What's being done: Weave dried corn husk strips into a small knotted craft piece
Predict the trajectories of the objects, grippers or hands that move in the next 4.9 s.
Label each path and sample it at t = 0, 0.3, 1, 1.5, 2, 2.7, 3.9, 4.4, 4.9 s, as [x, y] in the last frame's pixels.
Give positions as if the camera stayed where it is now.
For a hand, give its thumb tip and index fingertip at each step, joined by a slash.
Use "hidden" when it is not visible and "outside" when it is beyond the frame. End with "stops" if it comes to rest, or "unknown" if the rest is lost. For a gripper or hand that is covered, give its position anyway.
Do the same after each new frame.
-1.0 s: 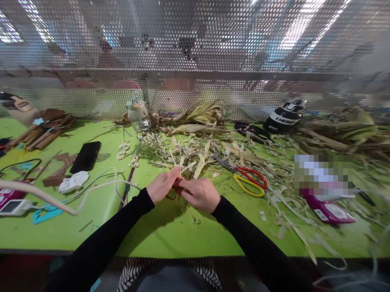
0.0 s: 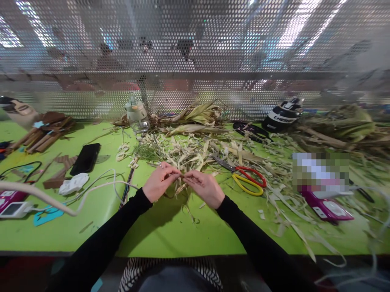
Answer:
left hand: [180, 173]/[181, 175] [186, 179]/[187, 180] [191, 188]/[184, 189] [186, 178]/[179, 178] [185, 179]/[179, 177] [179, 180]/[182, 177] [183, 178]/[182, 173] [177, 168]/[174, 170] [182, 172]/[178, 174]
right hand: [184, 178]/[185, 182] [182, 182]/[183, 186] [188, 175]/[188, 176] [188, 177]/[187, 176] [186, 181]/[186, 183] [188, 176]/[187, 178] [185, 179]/[185, 179] [187, 182]/[190, 186] [192, 176]/[193, 179]

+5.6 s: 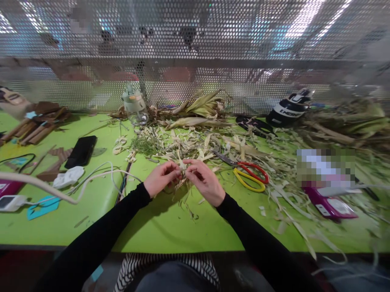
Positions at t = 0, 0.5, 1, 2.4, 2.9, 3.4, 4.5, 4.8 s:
knotted corn husk piece: [182, 170] [183, 170] [181, 173] [182, 171] [185, 176] [188, 174] [146, 97] [130, 86]
scissors with red and yellow handles: [240, 168] [240, 168] [240, 168] [240, 168] [240, 168] [240, 168] [256, 160] [282, 189]
left hand: [183, 171]/[178, 173] [181, 176]/[185, 172] [182, 174]/[180, 176] [177, 168]/[174, 171] [181, 174]/[177, 178] [186, 173]/[186, 182] [159, 105]/[155, 111] [141, 91]/[139, 95]
right hand: [187, 173]/[187, 177] [185, 171]/[185, 175] [183, 173]/[185, 175] [192, 174]/[191, 176] [190, 172]/[193, 178] [194, 174]/[193, 179] [272, 169]/[263, 163] [284, 204]/[286, 193]

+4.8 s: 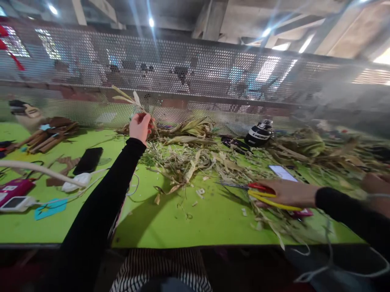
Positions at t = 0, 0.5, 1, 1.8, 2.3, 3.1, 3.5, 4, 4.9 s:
knotted corn husk piece: [144, 112] [183, 136] [188, 143] [180, 150] [173, 162] [181, 169] [182, 173] stops
scissors with red and yellow handles: [253, 190] [211, 196] [210, 191] [212, 197] [216, 189] [215, 184] stops
left hand: [152, 116]/[150, 118] [184, 145]/[182, 144] [192, 155]/[185, 149] [184, 157]/[183, 155] [179, 166]/[181, 171] [181, 168]/[178, 173] [184, 172]/[180, 173] [186, 177]/[181, 177] [183, 180]/[181, 182]
right hand: [255, 201]/[256, 193] [226, 198]/[199, 208] [221, 190]/[197, 199] [217, 204]/[204, 205] [215, 186]/[220, 181] [184, 170]/[184, 172] [188, 169]/[187, 172] [187, 169]/[186, 172] [182, 175]/[182, 176]

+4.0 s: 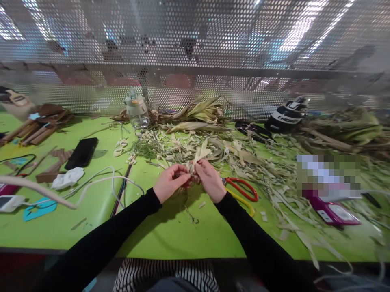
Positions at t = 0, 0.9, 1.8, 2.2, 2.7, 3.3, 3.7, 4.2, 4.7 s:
left hand: [192, 175]/[185, 173] [188, 177]/[186, 180] [190, 172]/[186, 169] [187, 170]/[188, 168] [190, 173]/[188, 171] [187, 170]/[185, 171] [181, 166]/[182, 166] [184, 165]/[182, 166] [190, 172]/[187, 174]
right hand: [194, 164]/[193, 167] [187, 173]/[187, 173] [190, 169]/[189, 172] [191, 167]/[192, 171] [184, 176]/[184, 165] [199, 164]/[201, 156] [192, 170]/[192, 167] [190, 172]/[191, 176] [188, 173]/[186, 165]

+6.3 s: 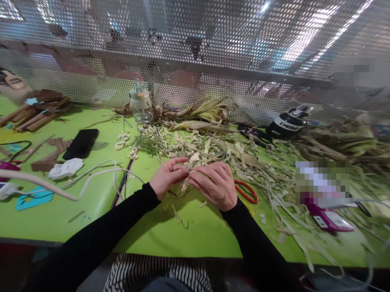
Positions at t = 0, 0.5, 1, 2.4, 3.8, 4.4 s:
left hand: [191, 168]/[187, 161] [192, 170]/[192, 165] [193, 173]/[194, 168] [196, 173]/[189, 170] [193, 170]/[185, 168] [196, 176]/[188, 171]
right hand: [191, 179]/[190, 175] [190, 180]/[187, 176] [196, 180]/[189, 177] [197, 169]/[198, 173] [193, 172]/[193, 170] [191, 176]/[191, 177]

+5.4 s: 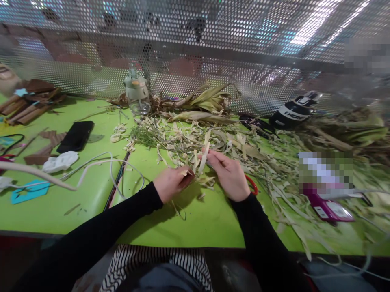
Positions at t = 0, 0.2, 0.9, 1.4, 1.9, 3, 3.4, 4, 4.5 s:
knotted corn husk piece: [194, 169] [196, 172] [199, 179] [190, 171] [192, 173] [191, 159] [188, 156] [198, 164] [200, 166]
left hand: [192, 175]/[193, 179] [193, 178]/[194, 180] [199, 180]/[196, 186] [194, 170]/[191, 172] [198, 174]/[193, 173] [190, 161]/[185, 158] [188, 155]/[186, 152] [198, 171]/[193, 163] [202, 175]/[196, 172]
right hand: [206, 155]/[199, 153] [209, 156]/[201, 158] [210, 159]/[200, 159] [195, 171]/[195, 175] [196, 172]/[195, 177] [187, 171]/[189, 174] [178, 187]/[182, 193] [208, 155]/[205, 163] [199, 160]/[195, 164]

